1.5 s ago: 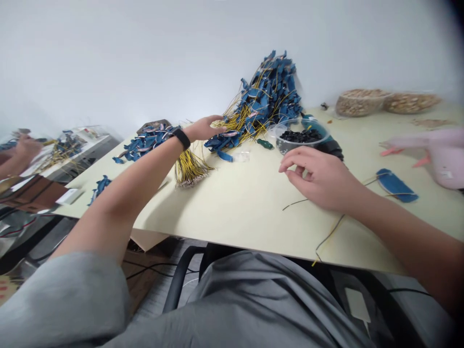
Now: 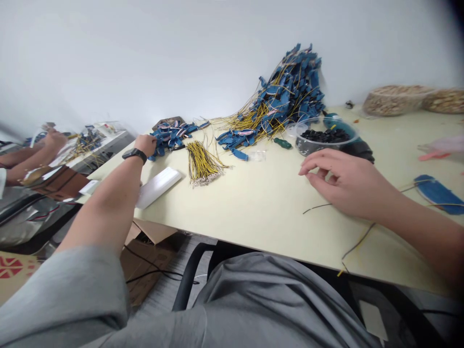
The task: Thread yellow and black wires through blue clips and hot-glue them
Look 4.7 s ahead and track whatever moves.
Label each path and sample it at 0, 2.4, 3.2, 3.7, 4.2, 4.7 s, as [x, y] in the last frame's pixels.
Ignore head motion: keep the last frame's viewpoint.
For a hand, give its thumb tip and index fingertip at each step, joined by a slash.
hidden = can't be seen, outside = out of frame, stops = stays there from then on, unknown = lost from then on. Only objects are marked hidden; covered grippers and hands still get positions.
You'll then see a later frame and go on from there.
left hand: [165, 148]/[159, 142] [164, 142]/[157, 140] [184, 131]/[185, 127] [170, 149]/[166, 143] [167, 136]/[163, 139] [273, 170]/[268, 171]

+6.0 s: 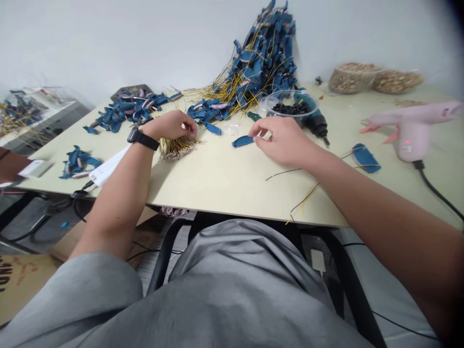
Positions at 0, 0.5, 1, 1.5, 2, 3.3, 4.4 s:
yellow and black wire pair: hidden [162, 97] [189, 134] [216, 169] [214, 171] [223, 169] [213, 163]
left hand: [189, 135]/[193, 137] [203, 88]/[191, 92] unknown
right hand: [253, 140]/[247, 140] [257, 136]/[248, 138] [258, 132]/[249, 132] [251, 128]/[254, 135] [248, 137]/[253, 142] [240, 121]/[255, 133] [256, 120]/[260, 133]

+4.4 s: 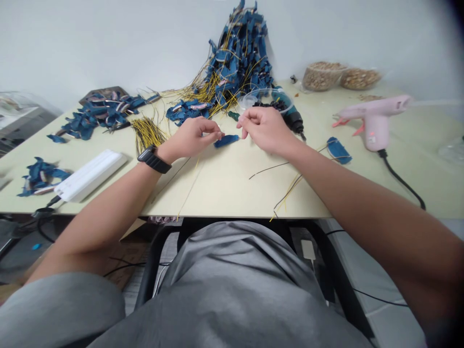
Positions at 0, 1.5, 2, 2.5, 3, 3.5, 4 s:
blue clip: [227, 140] [231, 143] [232, 145] [236, 146] [234, 145] [231, 145] [234, 147]
yellow and black wire pair: [196, 166] [204, 175] [203, 175] [201, 174] [196, 177] [198, 174] [220, 144]
left hand: [222, 135]/[218, 142] [228, 144]/[221, 147] [229, 146]/[220, 146] [226, 147]/[218, 140] [246, 152]/[222, 143] [243, 155]/[231, 138] [238, 160]/[230, 137]
right hand: [236, 120]/[240, 133] [235, 142]/[232, 144] [233, 144]/[227, 140] [231, 138]/[229, 141] [232, 136]/[232, 139] stops

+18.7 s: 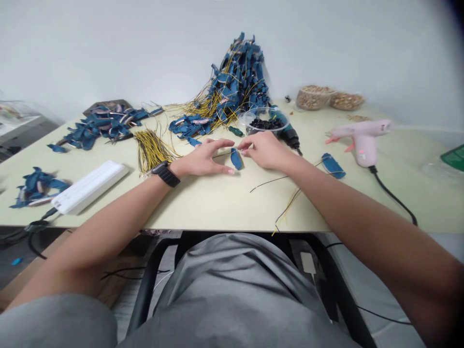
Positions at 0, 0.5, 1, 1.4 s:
left hand: [237, 176]/[235, 148] [245, 175]/[233, 155] [239, 175]/[242, 147] [243, 175]/[242, 141]
right hand: [242, 152]/[234, 151] [243, 149]/[236, 151] [234, 146]/[234, 150] [236, 145]/[238, 147]

